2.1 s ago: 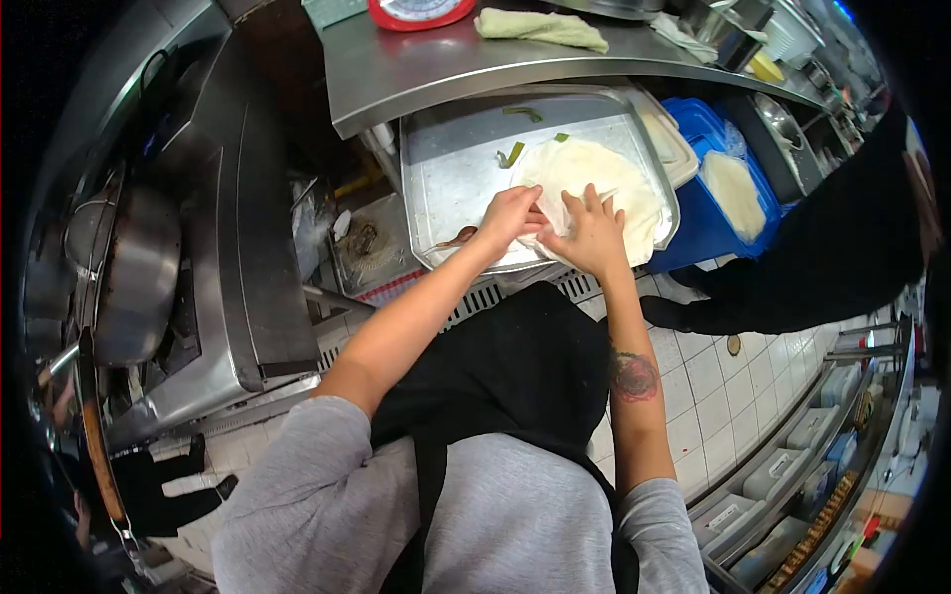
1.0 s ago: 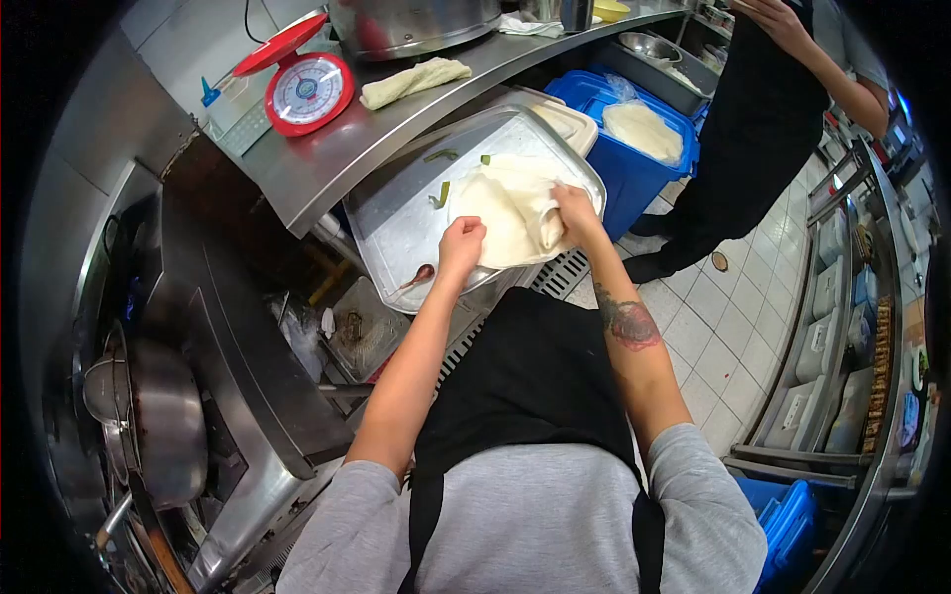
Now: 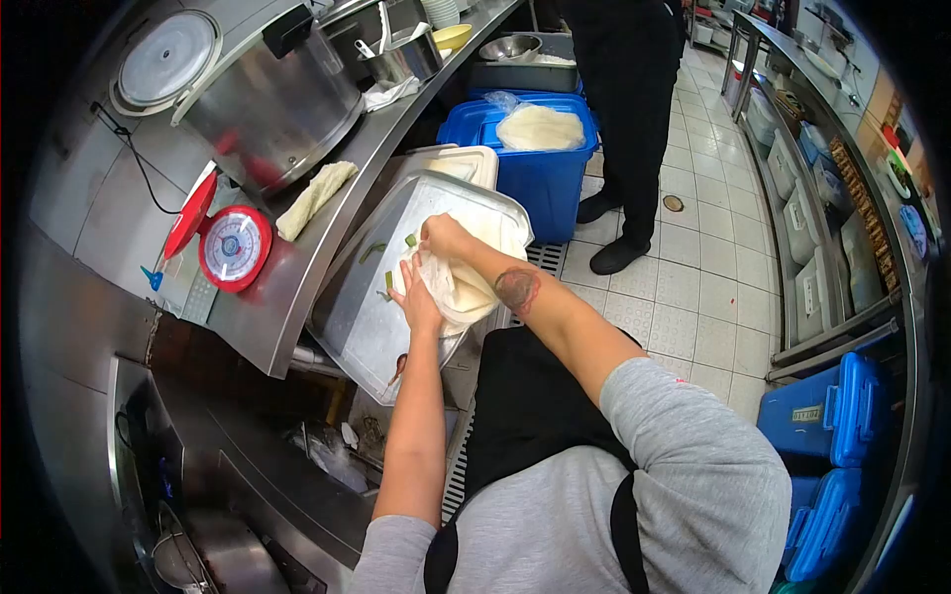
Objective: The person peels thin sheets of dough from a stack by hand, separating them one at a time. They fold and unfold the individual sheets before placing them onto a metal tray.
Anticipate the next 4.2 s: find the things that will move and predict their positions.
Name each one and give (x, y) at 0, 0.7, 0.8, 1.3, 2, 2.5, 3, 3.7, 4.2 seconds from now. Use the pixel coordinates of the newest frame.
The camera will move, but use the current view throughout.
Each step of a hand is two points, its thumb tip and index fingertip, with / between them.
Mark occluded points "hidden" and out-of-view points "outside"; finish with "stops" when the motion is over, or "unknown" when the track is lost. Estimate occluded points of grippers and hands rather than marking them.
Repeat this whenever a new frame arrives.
thin white dough sheet: (462, 281) (469, 274) (470, 271) (473, 280) (473, 276) (477, 267) (482, 271) (487, 271) (491, 274)
left hand: (448, 286)/(418, 255) (443, 281)/(424, 249) (443, 271)/(435, 237) (451, 279)/(433, 242) (445, 270)/(431, 240) (453, 266)/(434, 239) (452, 265)/(451, 235) (465, 257)/(441, 233) (469, 259)/(441, 232)
right hand: (423, 249)/(426, 241) (452, 218)/(453, 218) (446, 219)/(447, 216) (436, 238)/(439, 226) (431, 236)/(442, 220) (464, 207)/(475, 204) (475, 219)/(483, 205) (523, 237)/(526, 228) (486, 226)/(495, 201)

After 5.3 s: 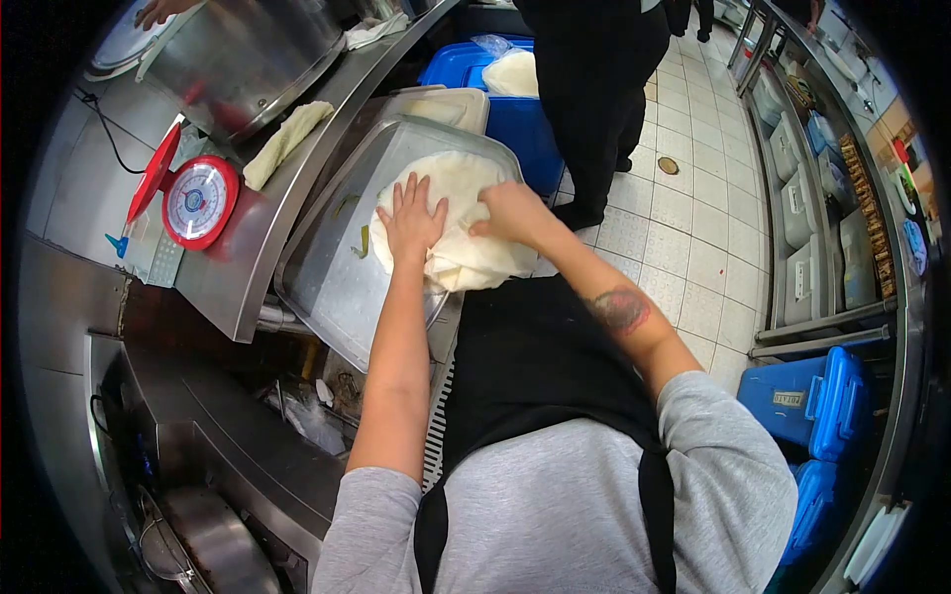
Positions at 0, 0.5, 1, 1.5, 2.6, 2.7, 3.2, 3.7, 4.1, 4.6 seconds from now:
thin white dough sheet: (478, 249) (518, 398) (543, 277) (501, 291) (524, 361) (525, 343) (443, 380) (467, 383) (512, 349) (523, 335)
thin white dough sheet: hidden hidden hidden hidden hidden hidden (446, 232) (448, 207) stops
left hand: (443, 203)/(423, 179) (443, 203)/(423, 179) (448, 266)/(493, 274) (438, 297)/(424, 264) (493, 349)/(494, 302) (501, 355)/(504, 313) (424, 354)/(429, 371) (459, 345)/(450, 370) (484, 352)/(471, 356) (445, 358)/(447, 352)
right hand: (477, 230)/(485, 207) (511, 379)/(506, 368) (568, 233)/(531, 230) (562, 291)/(569, 255) (535, 326)/(540, 314) (531, 321)/(541, 312) (392, 183)/(380, 166) (510, 216)/(522, 171) (525, 327)/(522, 324) (567, 286)/(563, 297)

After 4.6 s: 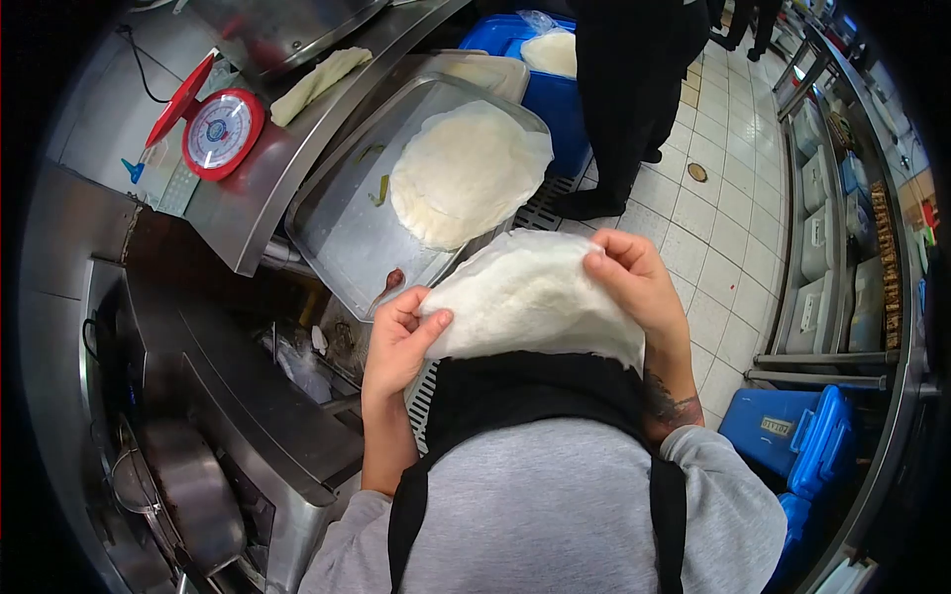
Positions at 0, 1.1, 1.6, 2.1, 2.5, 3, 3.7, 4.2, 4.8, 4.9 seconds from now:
thin white dough sheet: (532, 301) (551, 295) (556, 318) (548, 335) (539, 334) (545, 347) (554, 351) (558, 356) (565, 276) (559, 271)
left hand: (448, 313)/(451, 308) (501, 291)/(488, 304) (544, 314)/(537, 331) (531, 313)/(532, 318) (528, 309)/(532, 315) (531, 323)/(527, 334) (537, 308)/(526, 313) (538, 317)/(524, 304) (508, 307)/(501, 288) (519, 299)/(508, 286)
right hand: (585, 258)/(579, 269) (549, 299)/(564, 294) (558, 293)/(559, 309) (548, 323)/(552, 322) (548, 306)/(542, 312) (546, 320)/(548, 322) (566, 291)/(562, 301) (531, 338)/(551, 323) (574, 292)/(566, 277) (553, 305)/(550, 292)

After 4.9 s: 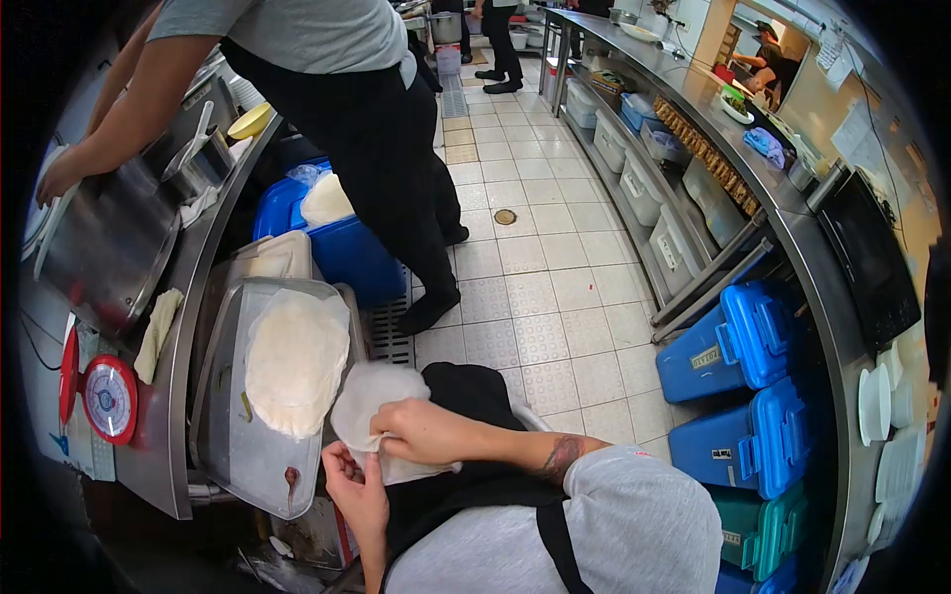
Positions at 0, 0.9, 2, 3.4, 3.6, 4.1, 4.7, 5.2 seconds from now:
thin white dough sheet: (379, 416) (347, 422) (360, 432) (362, 464) (375, 471) (358, 452) (367, 481) (358, 460)
left hand: (365, 453)/(351, 448) (316, 465)/(313, 472) (360, 465)/(346, 454) (356, 460)/(350, 455) (343, 462)/(345, 462) (355, 461)/(353, 451) (327, 473)/(329, 476) (335, 475)/(335, 461)
right hand: (387, 445)/(381, 436) (385, 379)/(384, 376) (377, 416)/(378, 411) (354, 463)/(343, 441) (370, 435)/(366, 424) (367, 450)/(362, 437) (367, 454)/(354, 414) (367, 440)/(370, 433)

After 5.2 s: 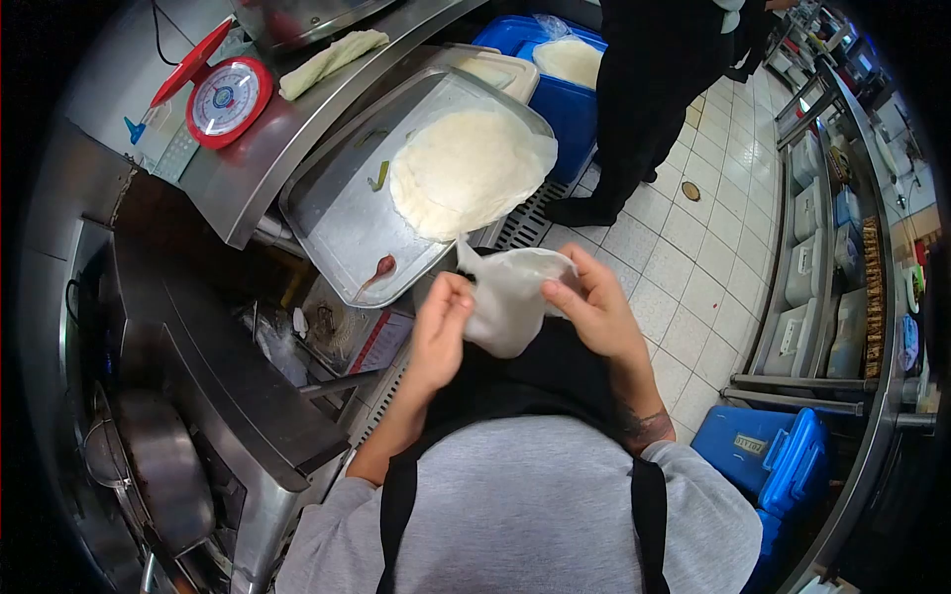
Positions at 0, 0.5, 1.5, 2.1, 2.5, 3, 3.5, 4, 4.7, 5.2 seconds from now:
thin white dough sheet: (508, 297) (512, 314) (536, 302) (496, 342) (441, 317) (379, 336) (413, 363) (402, 356) (418, 350) (413, 348)
thin white dough sheet: hidden hidden hidden hidden (530, 317) (622, 309) (528, 208) (473, 154) (471, 165) (479, 165)
left hand: (465, 295)/(471, 282) (518, 316)/(506, 314) (502, 305)/(500, 299) (485, 311)/(449, 326) (394, 277)/(374, 308) (357, 275)/(340, 301) (385, 291)/(366, 313) (376, 298)/(359, 319) (403, 296)/(383, 316) (392, 294)/(373, 316)
right hand: (545, 285)/(547, 280) (531, 359)/(527, 301) (562, 302)/(562, 285) (515, 320)/(514, 315) (556, 289)/(563, 295) (637, 245)/(635, 259) (505, 191)/(514, 204) (511, 99)/(516, 107) (504, 119)/(507, 101) (434, 129)/(437, 124)

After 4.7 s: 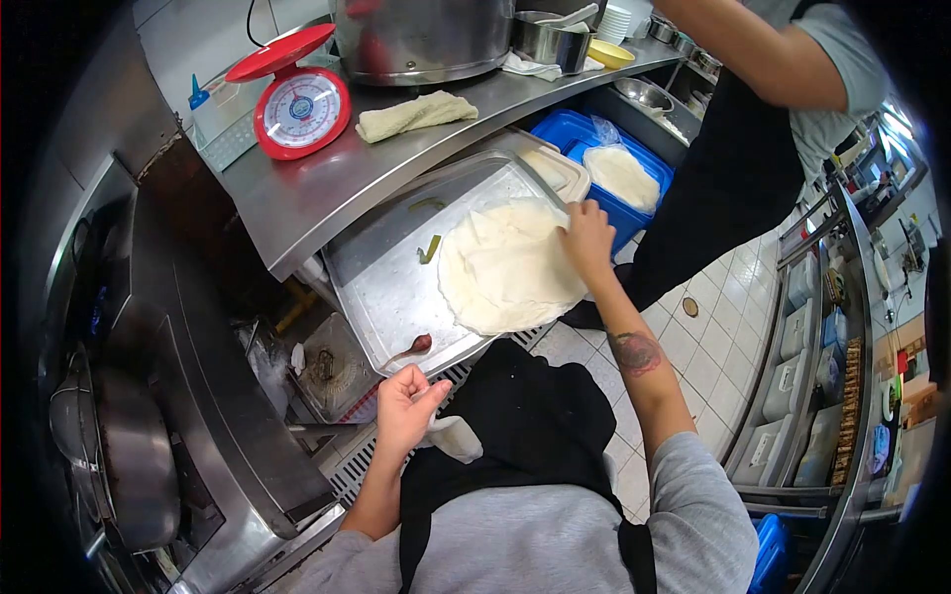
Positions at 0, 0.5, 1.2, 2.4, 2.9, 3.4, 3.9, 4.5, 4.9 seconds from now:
thin white dough sheet: (452, 437) (445, 434) (488, 425) (523, 412) (499, 411) (508, 407) (504, 429) (514, 421) (545, 396)
left hand: (447, 383)/(424, 398) (434, 378)/(412, 394) (502, 391)/(479, 393) (459, 400)/(489, 395) (462, 413)/(472, 408) (496, 426)/(494, 411) (495, 440)/(505, 425) (475, 418)/(517, 414) (500, 361)/(531, 360)
right hand: (562, 230)/(570, 212) (492, 218)/(495, 213) (493, 425)/(480, 402) (590, 393)/(585, 383) (527, 425)/(528, 410) (500, 434)/(505, 429) (521, 416)/(530, 395) (557, 409)/(550, 407) (579, 400)/(575, 391)

